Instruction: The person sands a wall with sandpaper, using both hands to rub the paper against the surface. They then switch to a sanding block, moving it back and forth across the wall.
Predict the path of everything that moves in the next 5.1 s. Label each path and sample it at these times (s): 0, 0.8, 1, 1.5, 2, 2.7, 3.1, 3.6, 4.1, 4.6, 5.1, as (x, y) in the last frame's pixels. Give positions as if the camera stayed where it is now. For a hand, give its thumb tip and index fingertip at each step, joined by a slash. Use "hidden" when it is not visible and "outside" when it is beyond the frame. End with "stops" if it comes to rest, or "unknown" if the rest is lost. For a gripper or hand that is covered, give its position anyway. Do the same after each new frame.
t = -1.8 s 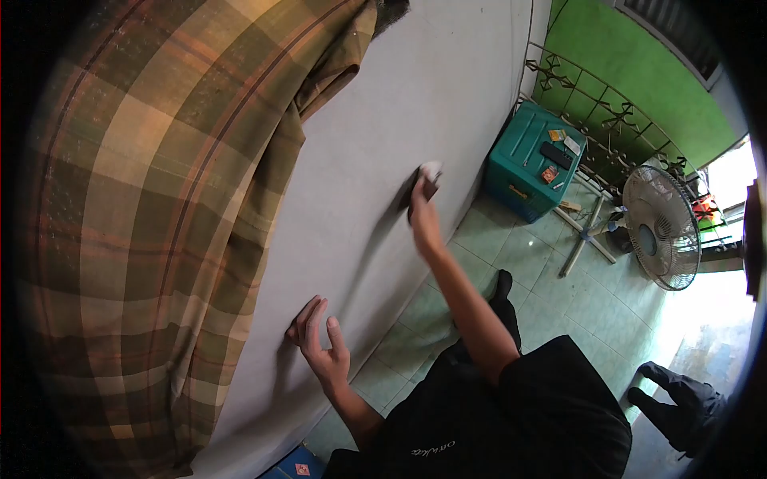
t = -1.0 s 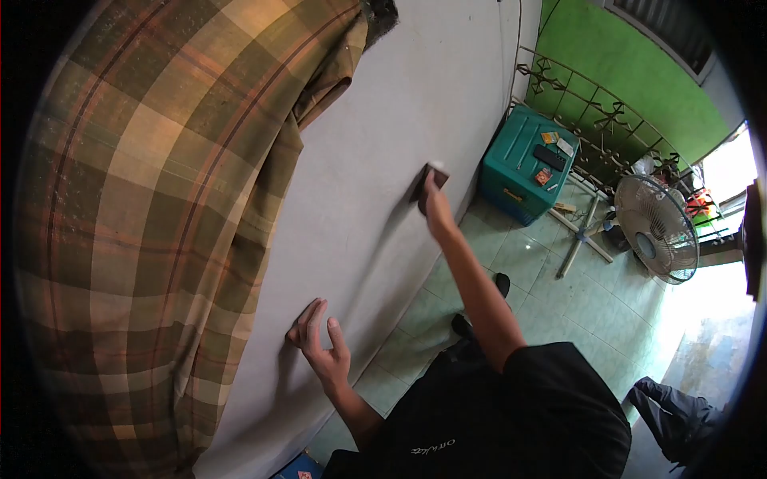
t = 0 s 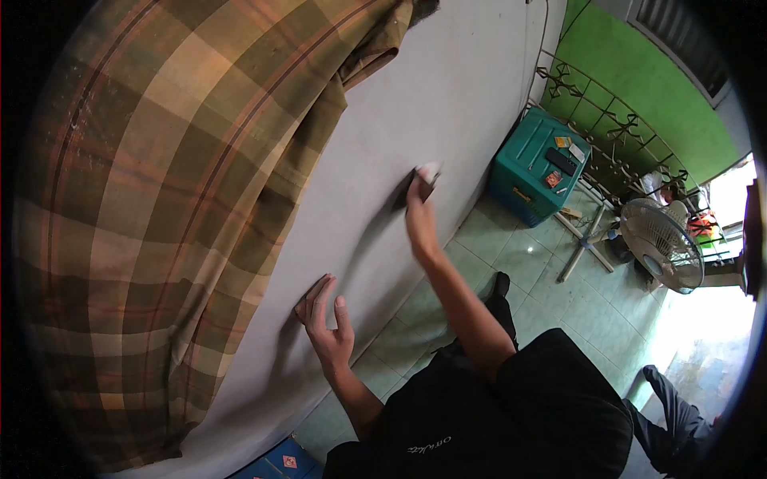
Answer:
brown sandpaper sheet with white backing: (425, 181) (423, 186) (428, 186) (427, 183) (429, 185) (406, 199) (402, 202) (415, 184) (389, 196) (389, 167) (432, 82)
left hand: (338, 295)/(333, 278) (342, 291)/(336, 274) (344, 292)/(338, 275) (346, 290)/(338, 273) (346, 293)/(336, 274) (349, 293)/(340, 273) (346, 294)/(338, 274) (346, 296)/(337, 277) (348, 298)/(337, 276) (344, 299)/(333, 278) (346, 272)/(336, 257)
right hand: (423, 164)/(416, 167) (417, 178)/(410, 186) (426, 175)/(415, 189) (421, 169)/(411, 183) (425, 169)/(413, 184) (399, 191)/(406, 188) (391, 197)/(405, 188) (402, 180)/(403, 181) (367, 212)/(381, 180) (369, 206)/(366, 165) (412, 128)/(419, 80)

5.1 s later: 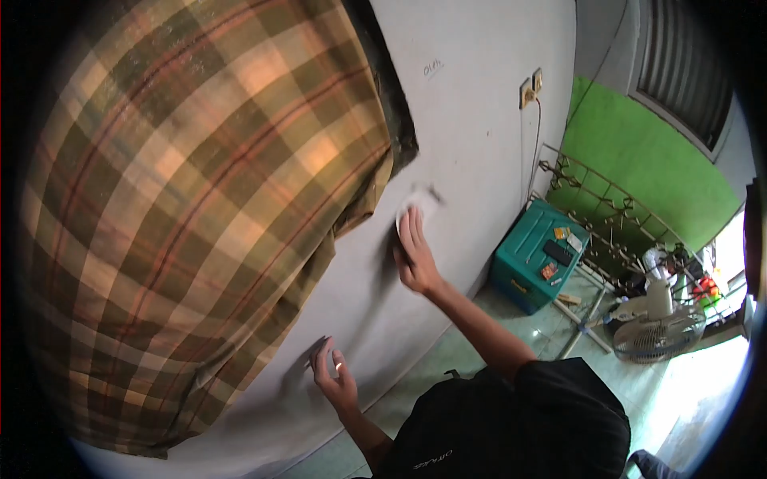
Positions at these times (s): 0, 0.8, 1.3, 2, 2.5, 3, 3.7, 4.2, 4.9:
brown sandpaper sheet with white backing: (416, 211) (447, 113) (428, 144) (436, 190) (437, 133) (439, 96) (453, 61) (451, 61) (445, 54)
left hand: (337, 350)/(331, 337) (385, 293)/(376, 284) (384, 295)/(375, 287) (381, 292)/(374, 288) (380, 289)/(375, 288) (377, 289)/(372, 289) (396, 251)/(390, 249) stops
right hand: (398, 248)/(405, 211) (431, 166)/(434, 111) (414, 198)/(415, 149) (432, 228)/(422, 188) (433, 183)/(425, 135) (439, 151)/(427, 99) (455, 115)/(438, 55) (456, 113)/(438, 57) (443, 101)/(426, 46)

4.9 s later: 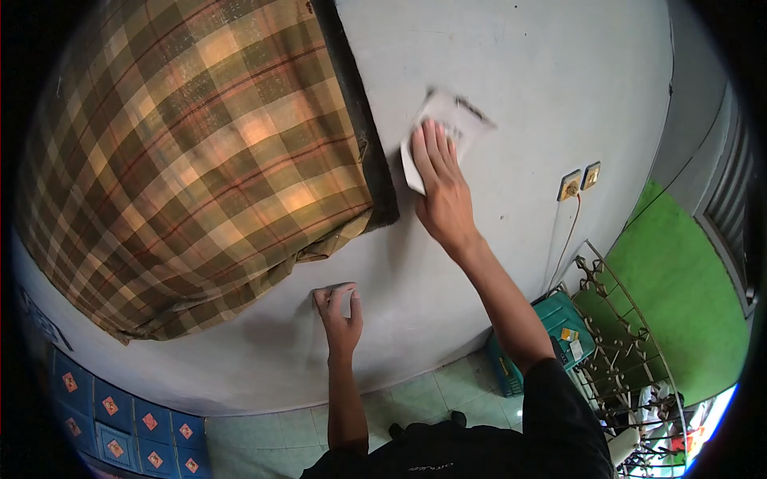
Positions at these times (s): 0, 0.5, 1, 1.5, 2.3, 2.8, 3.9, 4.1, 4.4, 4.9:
brown sandpaper sheet with white backing: (442, 133) (436, 128) (443, 118) (454, 129) (461, 114) (456, 121) (414, 161) (417, 160) (422, 150) (423, 152)
right hand: (429, 180)/(418, 123) (424, 178)/(414, 121) (429, 173)/(420, 112) (439, 183)/(434, 124) (444, 174)/(440, 109) (435, 172)/(431, 116) (396, 206)/(385, 158) (401, 209)/(390, 158) (403, 201)/(390, 145) (405, 206)/(395, 152)

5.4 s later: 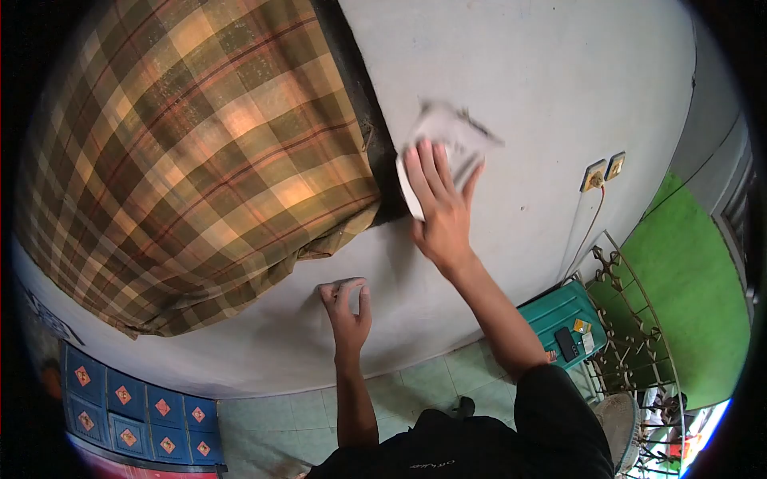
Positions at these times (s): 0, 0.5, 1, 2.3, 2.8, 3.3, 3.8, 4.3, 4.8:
brown sandpaper sheet with white backing: (443, 150) (441, 180) (432, 194) (435, 191) (456, 255) (460, 268) (447, 269) (439, 274) (436, 275)
right hand: (423, 208)/(413, 147) (425, 231)/(410, 179) (414, 226)/(400, 191) (422, 238)/(408, 186) (443, 280)/(441, 244) (447, 289)/(448, 257) (436, 289)/(435, 256) (427, 294)/(424, 263) (423, 295)/(420, 264)

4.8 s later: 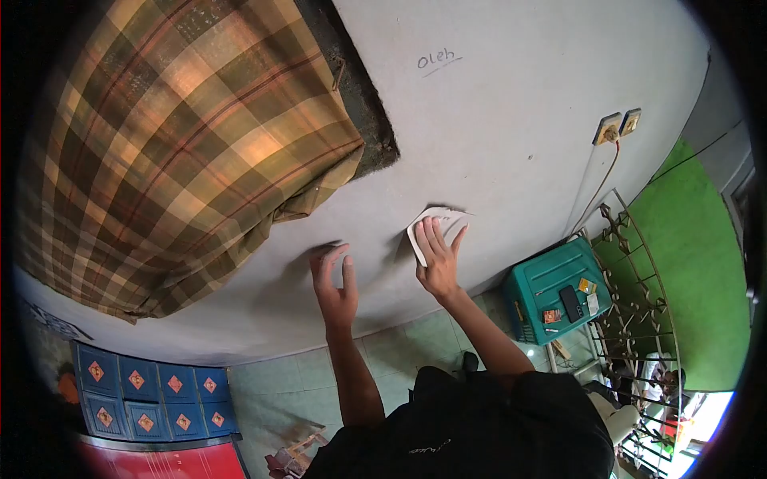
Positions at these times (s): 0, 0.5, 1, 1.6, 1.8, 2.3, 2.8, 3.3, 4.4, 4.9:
brown sandpaper sheet with white backing: (434, 230) (431, 233) (432, 230) (428, 210) (428, 172) (422, 208) (417, 242) (429, 244) (448, 248) (438, 253)
left hand: (349, 258)/(347, 247) (306, 289)/(272, 281) (314, 285)/(264, 279) (312, 289)/(259, 282) (310, 291)/(258, 284) (312, 292)/(260, 284) (310, 297)/(261, 283) (315, 298)/(268, 282) stops
right hand: (420, 252)/(416, 218) (418, 252)/(416, 222) (411, 246)/(418, 219) (403, 225)/(414, 194) (397, 204)/(404, 169) (396, 224)/(404, 196) (404, 240)/(426, 225) (426, 236)/(432, 230) (469, 230)/(449, 224) (454, 237)/(438, 234)

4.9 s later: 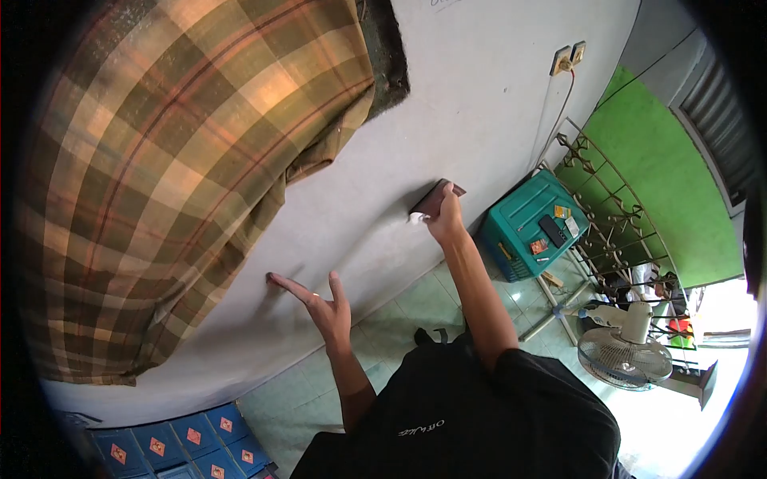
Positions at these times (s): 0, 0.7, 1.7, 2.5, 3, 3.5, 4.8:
brown sandpaper sheet with white backing: (434, 200) (425, 206) (424, 183) (442, 160) (449, 156) (469, 127) (436, 197)
right hand: (446, 181)/(429, 182) (435, 191)/(426, 187) (432, 165)/(417, 169) (437, 154)/(435, 147) (441, 154)/(442, 147) (448, 127)/(459, 114) (432, 216)/(426, 188)

